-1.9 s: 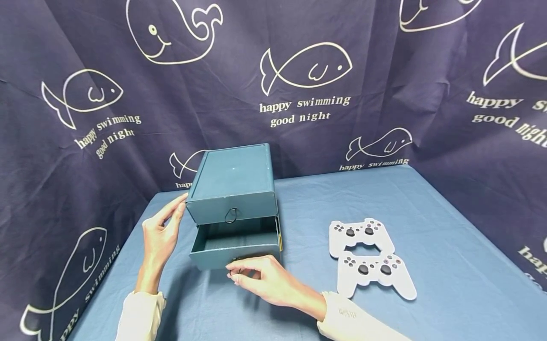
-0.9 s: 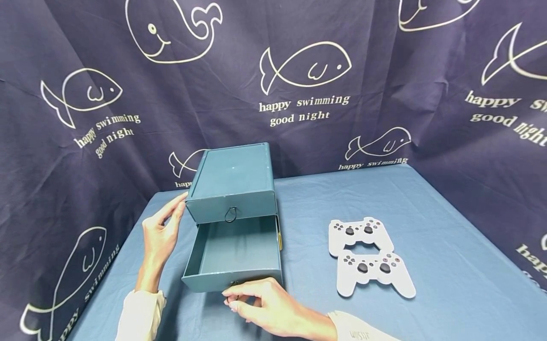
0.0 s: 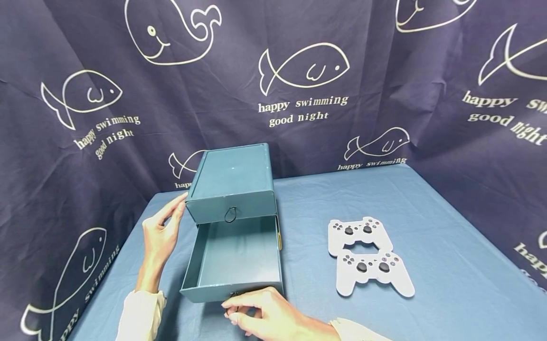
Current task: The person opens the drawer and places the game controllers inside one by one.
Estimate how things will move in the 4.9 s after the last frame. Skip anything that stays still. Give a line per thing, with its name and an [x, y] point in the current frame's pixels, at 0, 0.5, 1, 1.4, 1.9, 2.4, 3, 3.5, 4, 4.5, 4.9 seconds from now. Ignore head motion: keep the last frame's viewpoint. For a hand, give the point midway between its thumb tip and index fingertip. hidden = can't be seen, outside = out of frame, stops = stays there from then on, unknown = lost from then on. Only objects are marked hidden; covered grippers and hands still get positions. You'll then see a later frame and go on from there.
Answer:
right hand: [231, 317] [232, 317] [250, 329] [303, 281] [376, 227] [388, 223] [384, 229] [382, 233] [380, 233] stops

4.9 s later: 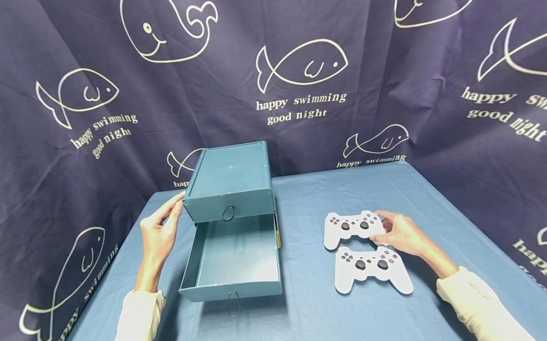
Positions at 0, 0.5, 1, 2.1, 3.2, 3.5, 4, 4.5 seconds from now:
white game controller: [355, 225] [355, 221] [353, 216] [324, 226] [270, 236] [256, 237] [246, 237] [235, 240]
right hand: [376, 227] [379, 222] [379, 218] [352, 227] [299, 237] [287, 236] [277, 235] [265, 238]

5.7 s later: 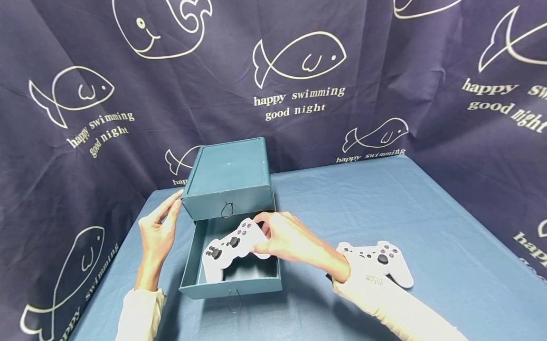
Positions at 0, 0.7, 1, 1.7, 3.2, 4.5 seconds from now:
white game controller: [229, 246] [230, 258] stops
right hand: [258, 237] [256, 241] [253, 243] [252, 294] [229, 313] [230, 301]

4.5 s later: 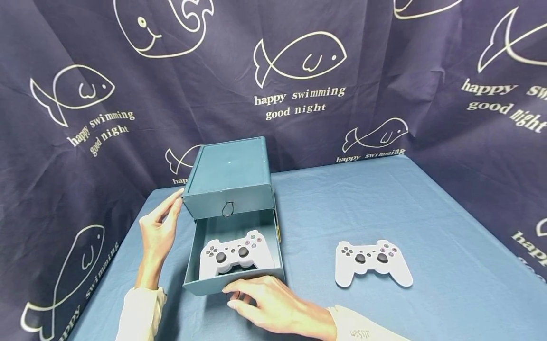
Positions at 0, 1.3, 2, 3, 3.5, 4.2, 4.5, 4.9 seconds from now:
teal drawer with loop handle: [232, 276] [233, 241] [235, 230] [236, 224] stops
right hand: [231, 300] [230, 260] [231, 246] unknown

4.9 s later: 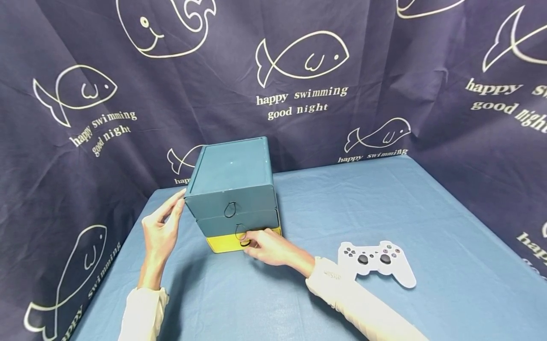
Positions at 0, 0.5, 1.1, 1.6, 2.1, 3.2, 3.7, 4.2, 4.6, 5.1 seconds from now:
yellow drawer with loop handle: [244, 242] [244, 241] [244, 242] [243, 249] [243, 256] [243, 272] [243, 280] stops
right hand: [247, 248] [246, 248] [245, 255] [246, 266] [246, 275] [247, 299] [247, 312] [248, 319] [248, 320] [263, 312]

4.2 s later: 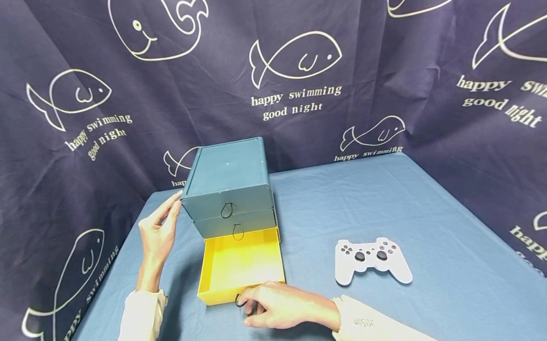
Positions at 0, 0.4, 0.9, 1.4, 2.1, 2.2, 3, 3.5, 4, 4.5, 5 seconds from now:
white game controller: [371, 256] [371, 256] [371, 256] [371, 256] [371, 256] [371, 256] [371, 256] [370, 255] [367, 255] [356, 255] [351, 252]
right hand: [246, 318] [247, 319] [261, 311] [320, 256] [390, 240] [394, 244] [396, 258] [394, 259] [395, 259] [383, 257] [378, 256]

